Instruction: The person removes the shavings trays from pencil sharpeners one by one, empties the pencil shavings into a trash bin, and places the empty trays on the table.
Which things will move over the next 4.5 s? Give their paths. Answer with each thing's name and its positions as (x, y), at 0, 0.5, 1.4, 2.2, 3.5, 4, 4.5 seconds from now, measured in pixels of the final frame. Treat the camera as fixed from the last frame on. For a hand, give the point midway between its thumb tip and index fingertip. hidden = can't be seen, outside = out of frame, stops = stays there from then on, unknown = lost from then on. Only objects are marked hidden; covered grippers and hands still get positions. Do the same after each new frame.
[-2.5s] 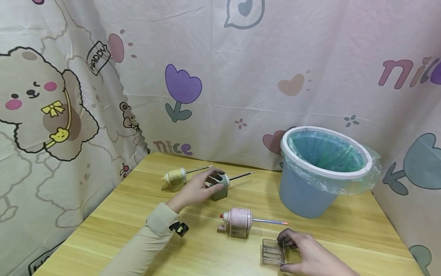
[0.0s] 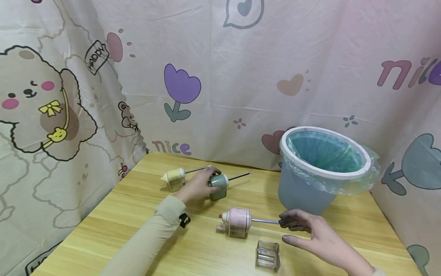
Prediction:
green pencil sharpener with pencil: (218, 187) (219, 186) (219, 185) (222, 181) (235, 184) (239, 186) (241, 187)
left hand: (216, 182) (217, 184) (217, 184) (221, 179) (234, 184) (238, 184) (240, 185)
right hand: (279, 230) (276, 220) (272, 214) (266, 208) (253, 193) (249, 192) (248, 194)

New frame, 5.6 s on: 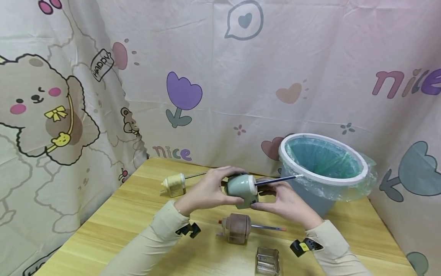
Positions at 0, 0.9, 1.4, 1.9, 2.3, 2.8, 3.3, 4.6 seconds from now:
green pencil sharpener with pencil: (242, 190) (242, 190) (241, 189) (240, 189) (239, 189) (235, 187) (228, 184) (206, 194)
clear greenish shavings tray: (256, 199) (256, 198) (256, 196) (256, 196) (256, 195) (255, 193) (253, 190) (264, 191)
left hand: (241, 189) (241, 189) (241, 188) (239, 188) (238, 188) (235, 186) (228, 183) (203, 192)
right hand: (247, 196) (247, 196) (248, 194) (247, 195) (248, 195) (250, 194) (256, 191) (266, 193)

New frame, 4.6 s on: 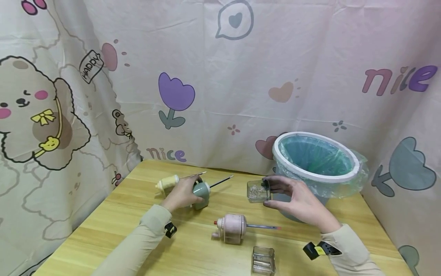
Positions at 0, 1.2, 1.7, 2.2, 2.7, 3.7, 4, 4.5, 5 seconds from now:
clear greenish shavings tray: (258, 191) (264, 188) (269, 185) (276, 181) (283, 177) (300, 167) (306, 164) (313, 159) (320, 156)
left hand: (198, 193) (199, 194) (210, 183) (229, 172) (246, 164) (268, 160) (274, 159) (280, 159) (281, 160)
right hand: (260, 193) (267, 191) (271, 188) (279, 183) (287, 179) (305, 169) (312, 167) (320, 162) (326, 158)

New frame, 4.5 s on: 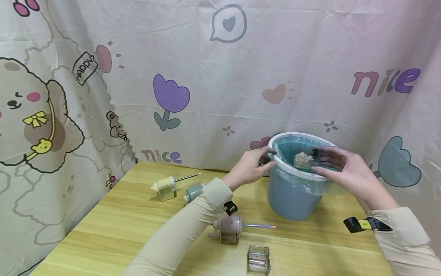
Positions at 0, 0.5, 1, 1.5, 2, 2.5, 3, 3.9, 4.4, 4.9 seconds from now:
clear greenish shavings tray: (306, 159) (312, 155) (315, 153) (317, 152) (319, 152) (320, 151) (322, 152) (325, 153) stops
right hand: (312, 161) (318, 157) (320, 154) (320, 152) (320, 152) (321, 153) (322, 153) (324, 154) (325, 153) (326, 157)

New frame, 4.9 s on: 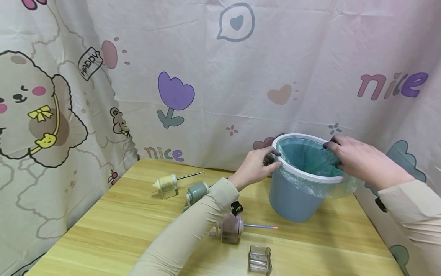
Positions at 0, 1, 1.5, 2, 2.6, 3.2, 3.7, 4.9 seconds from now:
clear greenish shavings tray: (331, 156) (329, 150) (320, 148) (310, 145) (283, 151) (261, 164) (251, 170) (241, 188)
left hand: (278, 162) (274, 160) (267, 159) (256, 156) (242, 152) (229, 151) (221, 156) (202, 160)
right hand: (331, 159) (328, 153) (321, 150) (313, 149) (286, 154) (262, 164) (250, 171) (239, 188)

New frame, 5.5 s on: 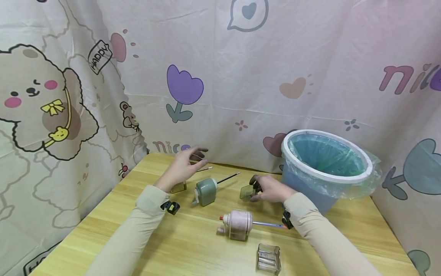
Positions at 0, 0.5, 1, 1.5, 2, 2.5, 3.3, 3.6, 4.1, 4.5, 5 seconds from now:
clear greenish shavings tray: (248, 192) (246, 197) (244, 198) (243, 199) stops
left hand: (203, 156) (197, 156) (194, 156) (190, 160) (188, 161) (185, 162) (174, 167) (171, 171) (170, 175) stops
right hand: (246, 194) (245, 199) (245, 201) (244, 204) (243, 205) (242, 203) (242, 191) (242, 190) (239, 191) (237, 193) (234, 195)

